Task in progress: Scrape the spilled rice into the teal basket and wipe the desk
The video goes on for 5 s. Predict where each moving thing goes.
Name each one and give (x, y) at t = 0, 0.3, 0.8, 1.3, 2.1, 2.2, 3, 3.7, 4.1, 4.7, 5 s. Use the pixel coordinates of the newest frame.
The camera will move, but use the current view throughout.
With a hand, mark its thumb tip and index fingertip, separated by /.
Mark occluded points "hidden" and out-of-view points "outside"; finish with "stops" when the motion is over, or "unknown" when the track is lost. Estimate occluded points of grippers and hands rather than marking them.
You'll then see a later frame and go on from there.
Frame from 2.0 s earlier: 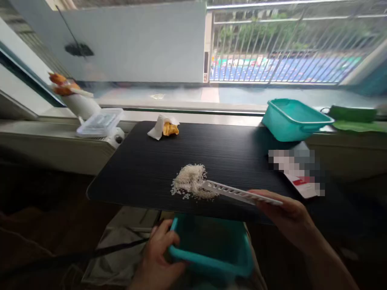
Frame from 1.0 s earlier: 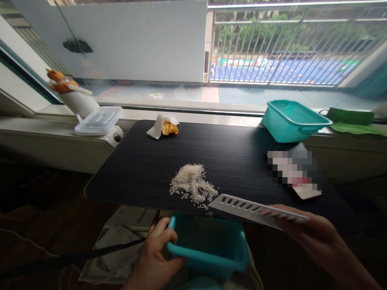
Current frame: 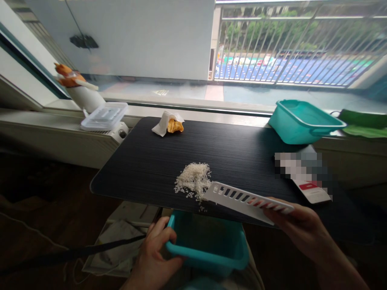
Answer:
white slotted plastic scraper: (247, 201) (245, 209) (241, 207) (230, 194) (227, 209) (226, 210) (240, 197) (251, 211) (251, 213) (246, 208) (244, 208)
teal plastic basket: (207, 242) (206, 241) (206, 241) (204, 240) (203, 240) (202, 239) (199, 239) (209, 244) stops
right hand: (264, 212)/(257, 206) (264, 217)/(255, 212) (259, 213)/(251, 210) (246, 205)/(238, 200) (246, 214)/(237, 212) (243, 212)/(234, 211) (256, 205)/(250, 199) (272, 217)/(264, 212) (271, 217)/(263, 213) (266, 213)/(259, 207) (264, 214)/(256, 209)

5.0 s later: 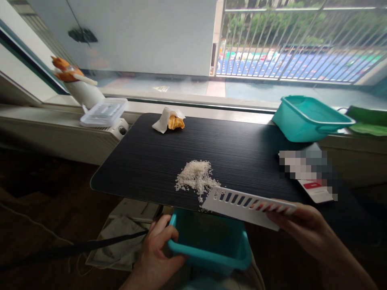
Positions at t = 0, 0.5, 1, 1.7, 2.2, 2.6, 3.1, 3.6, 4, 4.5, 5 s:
white slotted plastic scraper: (247, 207) (250, 210) (245, 196) (269, 197) (271, 200) (269, 208) (273, 210) (277, 183) (264, 196) (261, 205) (259, 212)
teal plastic basket: (209, 241) (209, 241) (208, 240) (211, 241) (213, 244) (214, 244) stops
right hand: (268, 214)/(259, 209) (270, 215)/(264, 211) (265, 205)/(258, 199) (287, 209)/(282, 203) (292, 213)/(288, 205) (291, 213)/(284, 207) (293, 217)/(285, 213) (294, 191)/(295, 189) (283, 205)/(277, 200) (284, 213)/(276, 207) (281, 216)/(272, 212)

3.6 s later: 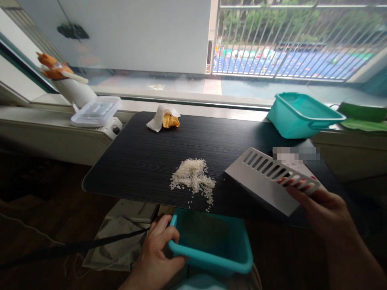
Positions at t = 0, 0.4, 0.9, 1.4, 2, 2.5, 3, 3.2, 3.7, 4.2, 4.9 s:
white slotted plastic scraper: (271, 180) (258, 193) (255, 202) (253, 208) (244, 206) (254, 199) (250, 196) (241, 197) (235, 201) (229, 197) (237, 191)
teal plastic basket: (211, 242) (212, 243) (211, 242) (212, 243) (211, 242) (211, 241) (208, 240) (209, 240) (202, 236) stops
left hand: (173, 251)/(175, 249) (176, 250)/(176, 249) (174, 249)/(174, 249) (175, 250)/(174, 250) (175, 250)/(174, 249) (175, 249)/(174, 249) (173, 250)/(173, 248) (173, 250)/(173, 248) (168, 245)/(168, 245) stops
right hand: (287, 187)/(288, 185) (276, 201)/(271, 196) (277, 208)/(270, 203) (274, 212)/(266, 208) (266, 209)/(259, 208) (273, 205)/(266, 200) (270, 202)/(264, 198) (262, 202)/(255, 199) (253, 201)/(246, 199) (249, 202)/(241, 200) (254, 197)/(247, 193)

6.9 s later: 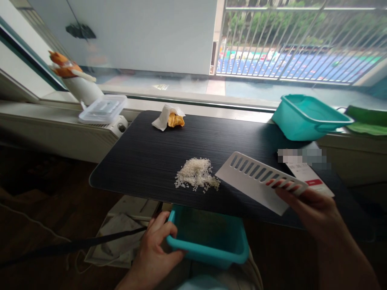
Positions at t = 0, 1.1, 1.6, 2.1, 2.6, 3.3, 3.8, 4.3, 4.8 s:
white slotted plastic scraper: (259, 181) (264, 190) (264, 208) (255, 199) (246, 206) (250, 192) (248, 201) (246, 197) (239, 202)
right hand: (276, 191)/(274, 186) (284, 197)/(280, 193) (285, 209)/(277, 206) (277, 203)/(270, 201) (265, 206)/(258, 204) (269, 197)/(264, 195) (268, 203)/(262, 201) (268, 201)/(262, 199) (258, 203)/(250, 201)

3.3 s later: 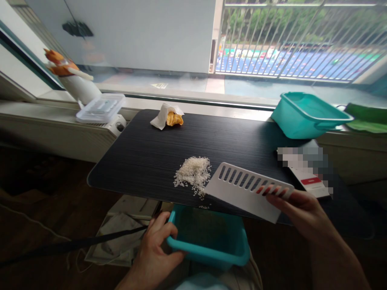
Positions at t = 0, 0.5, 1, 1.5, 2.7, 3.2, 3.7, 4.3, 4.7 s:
white slotted plastic scraper: (249, 191) (247, 200) (245, 196) (238, 200) (246, 189) (244, 200) (247, 199) (243, 198) (248, 196)
right hand: (268, 196)/(263, 193) (267, 202)/(261, 199) (267, 199)/(260, 198) (257, 202)/(249, 199) (263, 196)/(257, 192) (265, 206)/(257, 203) (267, 206)/(259, 203) (262, 203)/(256, 200) (268, 203)/(261, 198)

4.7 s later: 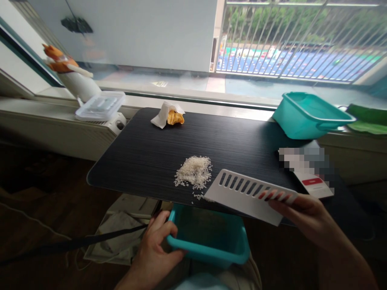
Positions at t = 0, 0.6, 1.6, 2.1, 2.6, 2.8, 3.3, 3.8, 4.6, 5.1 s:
white slotted plastic scraper: (249, 196) (244, 198) (238, 207) (235, 183) (236, 186) (248, 200) (247, 201) (241, 195) (232, 201) (244, 189)
teal plastic basket: (208, 235) (206, 235) (202, 233) (202, 237) (203, 234) (204, 234) (204, 234) (205, 234) (198, 231) (201, 234)
left hand: (173, 245)/(173, 244) (173, 243)/(172, 243) (170, 243)/(168, 244) (166, 245)/(166, 244) (167, 239)/(167, 237) (171, 236)/(169, 234) (171, 236)/(169, 235) (172, 236)/(169, 235) (166, 234)/(163, 234) (167, 236)/(167, 235)
right hand: (270, 203)/(263, 198) (265, 200)/(258, 197) (257, 211)/(249, 207) (253, 191)/(245, 185) (257, 191)/(246, 186) (274, 207)/(262, 202) (268, 203)/(258, 200) (264, 200)/(254, 197) (251, 199)/(242, 199) (265, 195)/(256, 191)

